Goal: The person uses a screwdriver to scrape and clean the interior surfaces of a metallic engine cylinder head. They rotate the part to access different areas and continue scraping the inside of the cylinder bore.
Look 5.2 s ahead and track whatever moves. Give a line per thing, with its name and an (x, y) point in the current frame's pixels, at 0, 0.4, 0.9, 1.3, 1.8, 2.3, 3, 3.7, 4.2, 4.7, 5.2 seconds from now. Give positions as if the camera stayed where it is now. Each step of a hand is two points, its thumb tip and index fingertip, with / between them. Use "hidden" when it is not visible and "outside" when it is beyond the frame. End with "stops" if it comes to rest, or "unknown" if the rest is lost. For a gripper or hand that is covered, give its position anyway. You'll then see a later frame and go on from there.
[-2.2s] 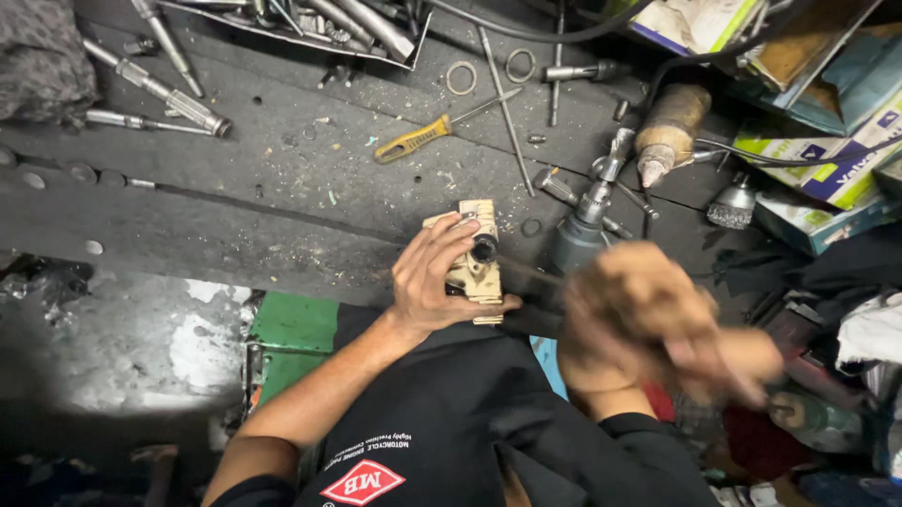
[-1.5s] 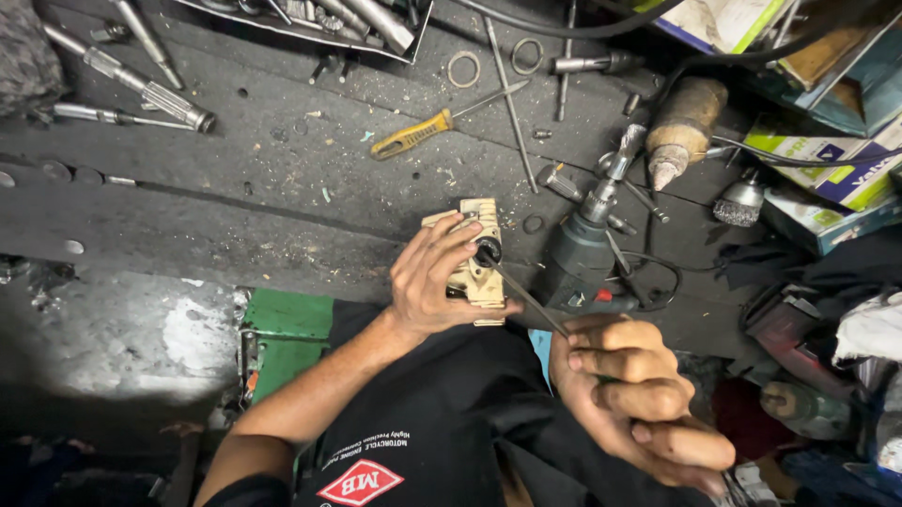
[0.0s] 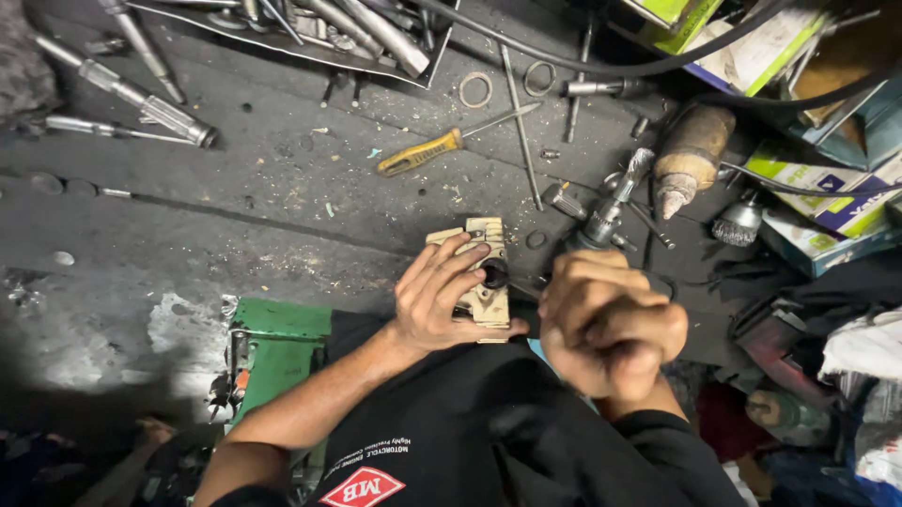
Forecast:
long green-handled screwdriver: (571, 314) (545, 384) (495, 376) (557, 317) (603, 371) (595, 313) (615, 266) (636, 259) (653, 262) (642, 245) (609, 228)
left hand: (520, 331)/(477, 270) (519, 332)/(477, 272) (519, 327)/(475, 272) (523, 339)/(475, 279) (527, 333)/(481, 272) (526, 339)/(483, 274) (528, 331)/(480, 260) (530, 323)/(482, 258) (530, 327)/(483, 262) (531, 326)/(486, 258) (534, 321)/(486, 251)
right hand: (609, 360)/(599, 350) outside/(566, 482) (506, 478)/(491, 434) (664, 331)/(614, 315) (744, 475)/(674, 439) (693, 378)/(640, 364) (764, 306)/(683, 261) (727, 253)/(631, 250) (803, 280)/(758, 203) (796, 262)/(729, 190) (794, 217)/(688, 228)

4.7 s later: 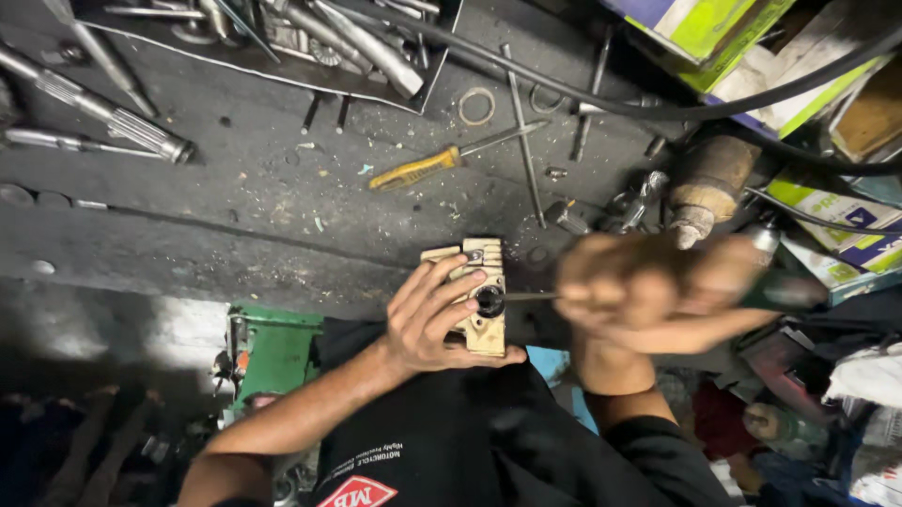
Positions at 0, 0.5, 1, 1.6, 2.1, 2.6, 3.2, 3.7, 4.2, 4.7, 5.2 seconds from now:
beige metal engine cylinder head: (476, 297) (478, 291) (482, 285) (479, 295) (492, 330) (438, 269) (438, 285) (435, 279) stops
long green-handled screwdriver: (634, 294) (601, 270) (625, 324) (709, 347) (695, 428) (675, 455) (551, 401) (496, 404) (552, 343) (487, 434) (513, 487)
left hand: (519, 355)/(473, 291) (522, 350)/(472, 285) (527, 349)/(484, 287) (520, 354)/(478, 297) (505, 379)/(483, 363) (366, 297)/(348, 235) (425, 342)/(366, 276) (422, 340)/(364, 270) (425, 340)/(358, 270) (419, 342)/(397, 272) (414, 343)/(414, 257)
right hand: (796, 318)/(728, 259) (797, 272)/(683, 282) (811, 314)/(693, 319) (845, 441)/(797, 420) outside/(764, 461) outside/(703, 474) (672, 464)/(627, 419) (583, 441)/(536, 379) (680, 382)/(623, 364) (554, 480)/(524, 438) outside/(497, 458)

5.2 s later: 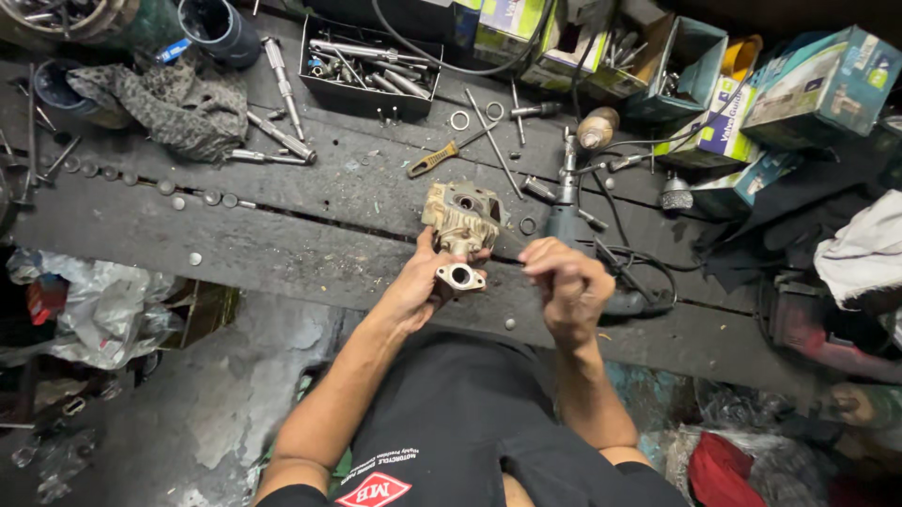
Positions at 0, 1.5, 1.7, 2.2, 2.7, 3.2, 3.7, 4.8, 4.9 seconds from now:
beige metal engine cylinder head: (462, 221) (463, 219) (465, 217) (468, 219) (470, 226) (479, 228) (476, 224) (469, 235) (471, 244)
long green-handled screwdriver: (543, 268) (510, 226) (526, 231) (554, 227) (564, 228) (574, 247) (572, 236) (547, 244) (549, 252)
left hand: (459, 256)/(450, 220) (461, 253)/(444, 215) (461, 255)/(445, 216) (463, 258)/(451, 219) (460, 272)/(432, 232) (472, 279)/(444, 228) (466, 269)/(442, 224) (467, 296)/(450, 242) (466, 310)/(457, 258)
right hand: (561, 262)/(528, 267) (535, 218)/(519, 242) (560, 224)/(546, 249) (615, 227)/(601, 253) (635, 223)/(618, 245) (645, 257)/(626, 271) (640, 247)/(623, 264) (601, 251)/(591, 273) (605, 262)/(592, 280)

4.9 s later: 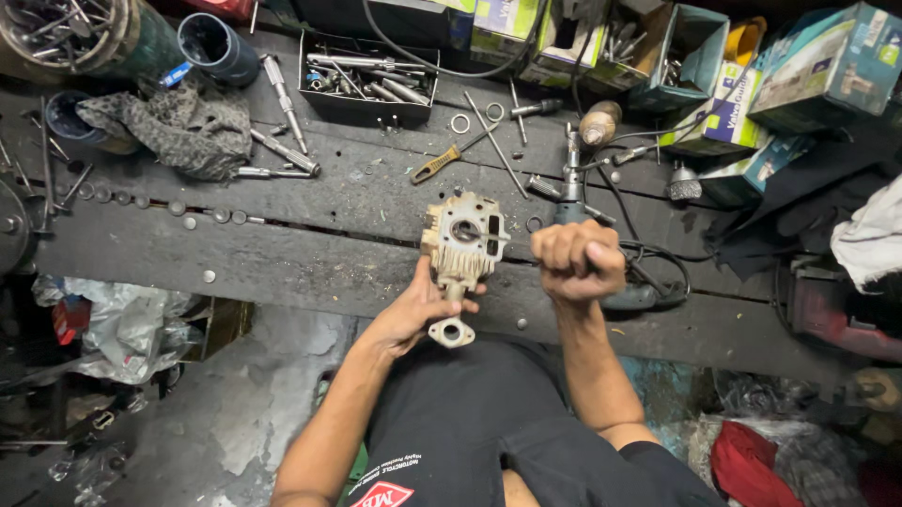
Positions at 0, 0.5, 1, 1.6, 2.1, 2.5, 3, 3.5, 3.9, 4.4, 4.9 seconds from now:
beige metal engine cylinder head: (465, 239) (445, 262) (458, 274) (469, 285) (471, 286) (472, 280) (471, 279) (469, 265) (479, 239) (502, 228) (515, 286)
long green-handled screwdriver: (541, 244) (604, 240) (586, 242) (539, 239) (499, 241) (489, 200) (478, 224) (600, 275) (645, 292) (702, 326) (680, 333)
left hand: (461, 306)/(452, 254) (442, 296)/(401, 266) (453, 309)/(413, 277) (469, 328)/(426, 288) (470, 327)/(428, 291) (470, 321)/(427, 282) (470, 324)/(430, 274) (464, 301)/(426, 274) (465, 271)/(412, 219) (518, 267)/(506, 182) (502, 344)/(479, 236)
right hand: (597, 250)/(586, 270) (660, 270)/(661, 249) (709, 263)/(667, 235) (648, 250)/(598, 237) (543, 262)/(526, 256) (535, 197)/(524, 201) (504, 235)/(512, 260) (605, 302)/(640, 330) (717, 326)/(708, 323) (732, 341)/(749, 328) (750, 348)/(766, 339)

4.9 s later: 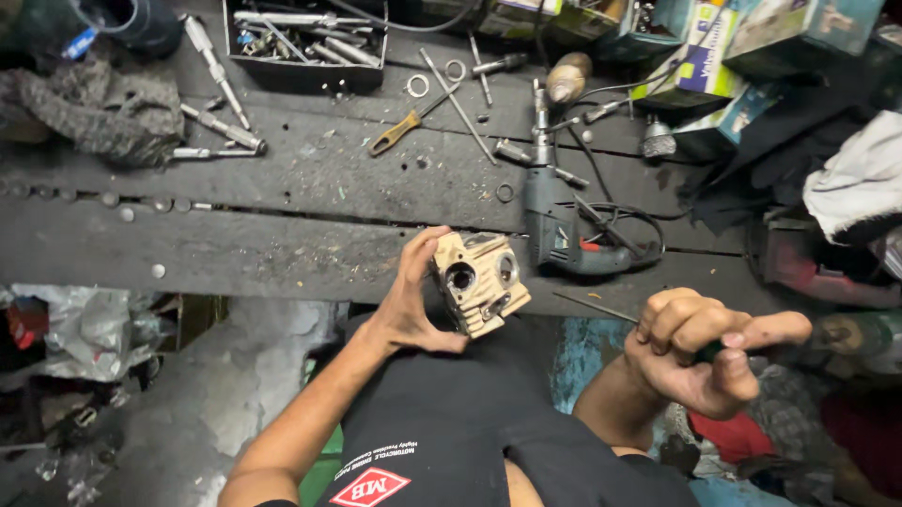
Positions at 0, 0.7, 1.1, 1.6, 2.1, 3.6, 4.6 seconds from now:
beige metal engine cylinder head: (479, 283) (418, 318) (427, 305) (418, 301) (410, 303) (431, 264) (453, 281)
long green-handled screwdriver: (653, 328) (499, 320) (560, 356) (569, 353) (590, 326) (446, 250) (512, 200)
left hand: (472, 342)/(435, 236) (419, 360)/(415, 249) (437, 333)/(425, 252) (424, 327)/(413, 247) (412, 323)/(410, 247) (412, 214)/(425, 202) (461, 328)/(422, 281)
right hand: (726, 344)/(742, 332) (479, 336)/(480, 311) (698, 431)/(640, 414) (747, 465)/(655, 420) (716, 403)/(663, 374) (473, 240)/(471, 267) (577, 144)/(551, 191)

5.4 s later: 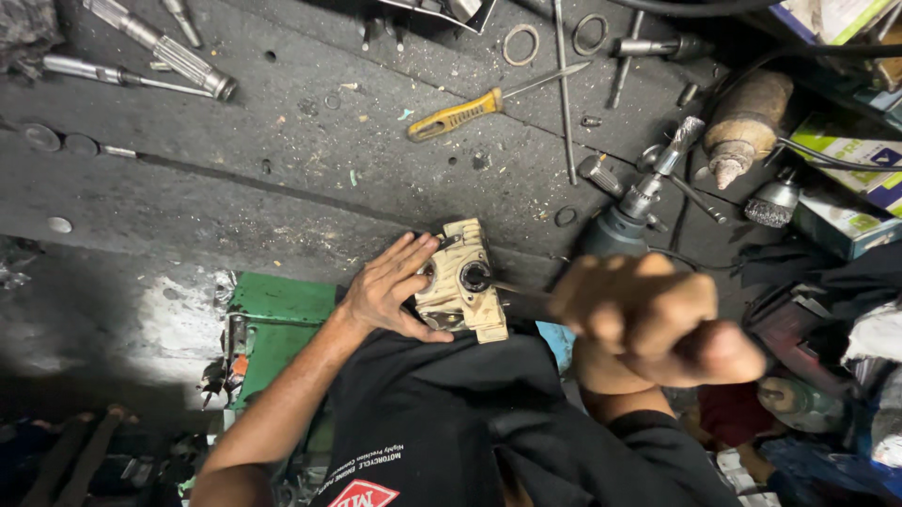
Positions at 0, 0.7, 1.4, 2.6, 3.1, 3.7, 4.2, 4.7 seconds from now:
beige metal engine cylinder head: (461, 282) (463, 278) (467, 280) (466, 276) (462, 274) (462, 274) (459, 266) (448, 294)
long green-handled screwdriver: (592, 307) (600, 275) (611, 268) (569, 338) (647, 315) (722, 96) hidden hidden
left hand: (454, 333)/(426, 275) (456, 333)/(424, 272) (455, 331)/(428, 271) (455, 329)/(424, 274) (453, 333)/(423, 264) (450, 320)/(423, 260) (444, 307)/(419, 251) (426, 302)/(418, 276)
right hand: (737, 336)/(652, 349) (751, 251)/(661, 291) (779, 256)/(691, 279) (665, 398)/(612, 379) (859, 383)/(741, 367) (783, 98)/(710, 98) (740, 158)/(787, 166) (497, 291)/(516, 264)

